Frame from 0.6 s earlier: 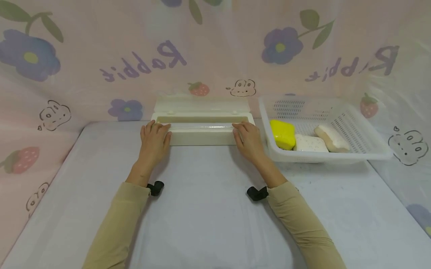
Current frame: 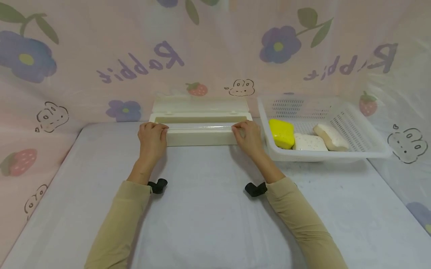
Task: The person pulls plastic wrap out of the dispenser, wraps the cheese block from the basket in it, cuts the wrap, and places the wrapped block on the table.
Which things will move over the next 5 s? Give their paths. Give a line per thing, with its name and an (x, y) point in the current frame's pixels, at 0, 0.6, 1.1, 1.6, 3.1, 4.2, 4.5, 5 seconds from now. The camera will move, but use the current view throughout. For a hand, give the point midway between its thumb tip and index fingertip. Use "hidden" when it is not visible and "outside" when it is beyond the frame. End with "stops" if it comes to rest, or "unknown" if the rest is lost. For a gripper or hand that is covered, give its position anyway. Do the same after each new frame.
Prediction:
left hand: (167, 129) (166, 127) (165, 124) (161, 122) (159, 119) (152, 115) (150, 115) (146, 114)
right hand: (235, 128) (236, 126) (237, 121) (238, 118) (242, 120) (246, 116) (246, 114) (249, 113)

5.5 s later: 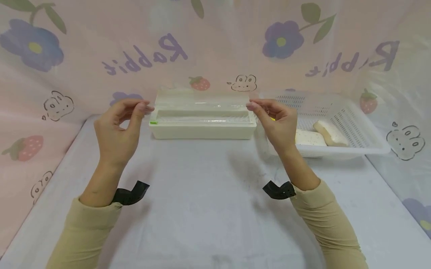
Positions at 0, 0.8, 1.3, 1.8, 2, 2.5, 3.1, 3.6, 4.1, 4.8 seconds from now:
clear plastic wrap sheet: (200, 113) (201, 113) (201, 122) (201, 132) (201, 136) (201, 145) (202, 155) (205, 160) stops
left hand: (146, 102) (136, 100) (137, 111) (139, 132) (141, 140) (145, 161) (153, 176) (167, 199) (163, 209) (158, 210)
right hand: (253, 103) (260, 105) (260, 122) (256, 144) (257, 151) (256, 167) (252, 182) (252, 186) (250, 190) (249, 192)

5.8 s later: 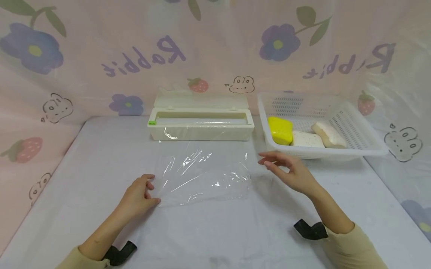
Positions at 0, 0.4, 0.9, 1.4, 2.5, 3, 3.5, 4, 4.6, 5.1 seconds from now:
yellow cheese block: (280, 131) (280, 131) (280, 131) (280, 131) (280, 131) (282, 123) (294, 106) (281, 109) (255, 119) (234, 136)
right hand: (266, 162) (285, 131) (292, 114) (287, 118) (285, 127) (291, 119) (306, 101) (293, 103) (263, 110) (240, 130)

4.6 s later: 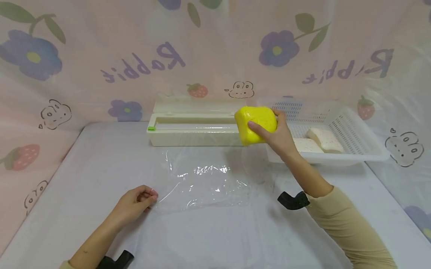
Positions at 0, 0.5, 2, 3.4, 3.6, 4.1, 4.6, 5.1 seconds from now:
yellow cheese block: (256, 125) (235, 142) (203, 173) stops
left hand: (157, 199) (158, 199) (160, 200) (155, 194) (163, 200) (162, 215) (158, 209) (159, 200)
right hand: (263, 116) (240, 136) (207, 164) (232, 193) (237, 199) (243, 202) (248, 195) (248, 188)

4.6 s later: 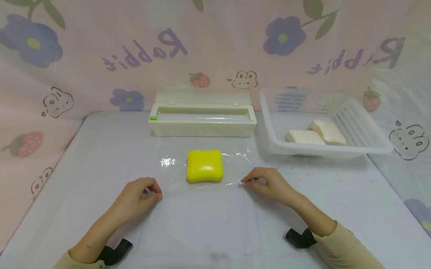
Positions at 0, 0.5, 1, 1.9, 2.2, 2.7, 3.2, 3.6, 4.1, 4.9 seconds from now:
clear plastic wrap sheet: (203, 160) (203, 158) (203, 157) (203, 158) (202, 157) (203, 157) (203, 157) (203, 155) (203, 148) (203, 140)
yellow cheese block: (204, 166) (204, 166) (204, 166) (204, 166) (204, 166) (204, 166) (203, 166) (203, 163) (204, 153) (204, 142)
left hand: (160, 196) (161, 188) (163, 186) (161, 179) (161, 175) (185, 180) (191, 172) (192, 167) (193, 153) (192, 139)
right hand: (248, 185) (249, 179) (246, 177) (245, 172) (244, 171) (221, 178) (217, 172) (217, 165) (216, 150) (218, 137)

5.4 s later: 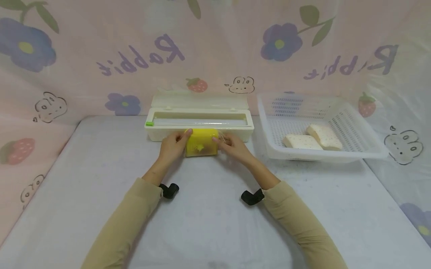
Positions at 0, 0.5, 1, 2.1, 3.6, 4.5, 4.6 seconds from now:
left hand: (189, 137) (188, 140) (174, 145) (171, 142) (174, 141) (151, 120) (152, 120)
right hand: (216, 141) (220, 143) (229, 150) (236, 129) (231, 126) (182, 116) (180, 116)

